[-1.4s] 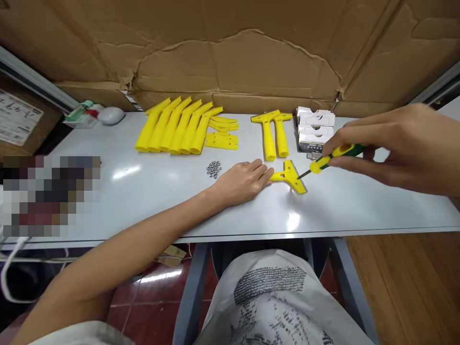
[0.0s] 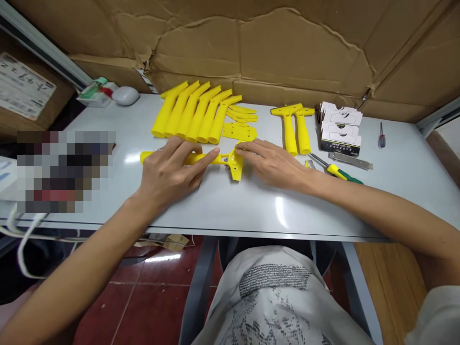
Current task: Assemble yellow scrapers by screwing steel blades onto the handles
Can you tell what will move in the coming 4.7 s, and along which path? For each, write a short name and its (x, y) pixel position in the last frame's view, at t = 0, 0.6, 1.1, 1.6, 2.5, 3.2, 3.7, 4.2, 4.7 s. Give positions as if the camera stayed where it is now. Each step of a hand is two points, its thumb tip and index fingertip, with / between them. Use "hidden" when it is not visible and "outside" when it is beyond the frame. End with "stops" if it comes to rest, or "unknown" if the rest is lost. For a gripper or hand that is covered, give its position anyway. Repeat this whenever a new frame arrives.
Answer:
yellow scraper handle: (201, 158) (157, 92) hidden hidden (179, 109) stops
yellow clamp plate: hidden (317, 184) (317, 184) (313, 175) (346, 177) (308, 179) (302, 180) (255, 121) (251, 133)
steel scraper blade: hidden hidden (318, 180) (314, 180) (342, 179) (308, 174) (303, 170) (330, 156) (344, 157)
left hand: (203, 162)/(220, 151) (164, 108)/(153, 91) unknown
right hand: (256, 159)/(234, 156) (299, 149)/(282, 143) (331, 166)/(320, 168) (310, 179)/(309, 169) (341, 180)/(329, 169) (309, 179)/(298, 167) (302, 178)/(295, 159) (323, 161)/(331, 137) (357, 153)/(349, 157)

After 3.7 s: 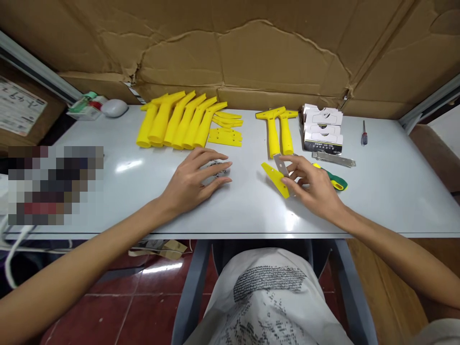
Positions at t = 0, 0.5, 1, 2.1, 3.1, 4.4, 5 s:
green and yellow screwdriver: (323, 172) (323, 172) (323, 172) (355, 167) (335, 180) (322, 152) (328, 143)
yellow scraper handle: (272, 132) (272, 132) (272, 132) (266, 136) (267, 194) (278, 183) (288, 173)
yellow clamp plate: (275, 179) (226, 126) (234, 137) hidden hidden hidden hidden
steel scraper blade: (283, 170) (305, 156) (328, 155) hidden hidden hidden hidden
yellow clamp plate: hidden hidden hidden hidden (294, 199) (300, 187) (305, 177)
left hand: (232, 176)/(234, 168) (237, 134)/(234, 130) (228, 144)/(230, 148) (271, 127)/(268, 112) (254, 194)/(274, 189) (270, 184)/(279, 181) (281, 176)/(281, 174)
right hand: (283, 178)/(277, 160) (300, 160)/(307, 137) (340, 151)/(334, 155) (351, 170)/(352, 163) (335, 172)/(341, 177) (307, 149)/(322, 136) (323, 134)/(340, 130)

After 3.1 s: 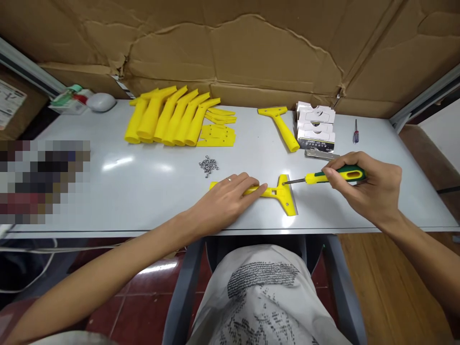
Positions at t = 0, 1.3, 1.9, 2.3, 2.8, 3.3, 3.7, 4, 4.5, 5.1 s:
green and yellow screwdriver: (325, 176) (312, 151) (320, 145) (313, 145) (305, 144) (311, 142) (312, 149) (311, 150) (305, 144) (313, 145)
yellow scraper handle: (259, 191) (271, 181) (281, 173) (281, 172) (277, 173) (278, 175) stops
yellow clamp plate: (286, 196) (292, 185) (298, 175) (297, 174) (295, 175) (295, 176) (294, 176) (295, 175) (296, 177) (295, 180)
left hand: (246, 191)/(267, 186) (263, 181)/(272, 178) (273, 174)/(275, 172) (273, 172)/(274, 168) (271, 173)/(273, 167) (271, 174)/(273, 169) (271, 174)/(273, 170) (271, 174)/(274, 168) (270, 173)/(275, 167) (271, 175)/(273, 171)
right hand: (325, 169)/(331, 174) (298, 146)/(314, 133) (315, 132)/(331, 128) unknown

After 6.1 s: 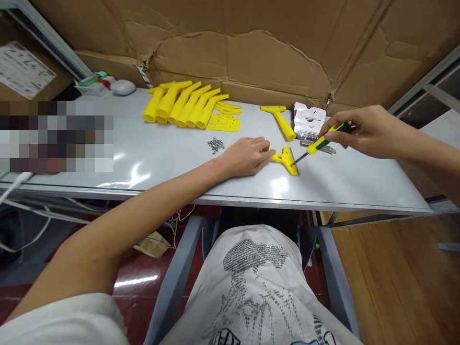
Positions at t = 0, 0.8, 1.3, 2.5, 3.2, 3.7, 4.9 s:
green and yellow screwdriver: (321, 143) (321, 144) (320, 148) (307, 135) (313, 141) (307, 138) (289, 149)
right hand: (325, 135)/(321, 135) (325, 139)/(322, 138) (306, 135)/(325, 144) (316, 135)/(310, 128) (313, 140)/(310, 131) (317, 141)/(306, 127) (297, 167)/(276, 130)

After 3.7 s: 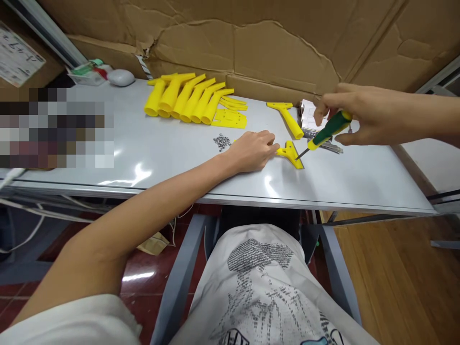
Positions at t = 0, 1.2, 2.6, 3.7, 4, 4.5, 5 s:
green and yellow screwdriver: (322, 137) (302, 149) (332, 107) (310, 150) stops
yellow scraper handle: (280, 150) (281, 151) (272, 144) (190, 124) (192, 126) (189, 125) (191, 141)
yellow clamp plate: (294, 155) (293, 158) (287, 152) (284, 148) stops
left hand: (272, 153)/(272, 151) (271, 151)/(269, 152) (266, 147)/(265, 146) (201, 126)/(213, 127) (203, 131)/(215, 129) (204, 128)/(210, 124) (210, 132)/(208, 129)
right hand: (328, 140)/(317, 125) (308, 166)/(287, 128) (344, 113)/(341, 106) (296, 131)/(291, 130) (238, 136)/(225, 132) (235, 140)/(219, 135) (231, 145)/(218, 140)

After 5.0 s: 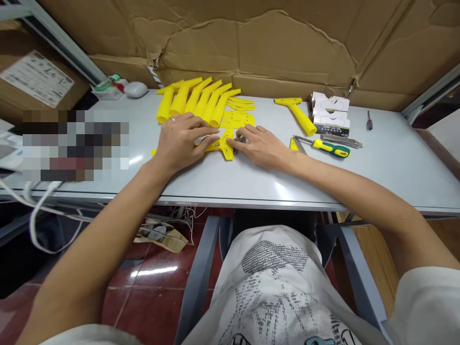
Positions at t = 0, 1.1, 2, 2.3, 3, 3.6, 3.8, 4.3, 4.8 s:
yellow scraper handle: (201, 146) (192, 139) (156, 57) (168, 73) (191, 102) (194, 96) stops
yellow clamp plate: (293, 145) (293, 145) (293, 145) (293, 145) (294, 148) (306, 138) (327, 124) (340, 121) (253, 84)
steel scraper blade: (304, 152) (304, 152) (304, 152) (304, 152) (315, 142) (327, 132) (331, 128) (343, 136) (342, 107)
left hand: (219, 135)/(217, 132) (215, 134)/(222, 127) (170, 47)/(158, 53) unknown
right hand: (240, 147)/(227, 142) (246, 147)/(224, 141) (240, 141)/(232, 142) (238, 145)/(227, 144) (287, 152)/(286, 139) (305, 136)/(297, 130) (325, 123)/(324, 107) (331, 124)/(337, 131) (319, 97)/(320, 110)

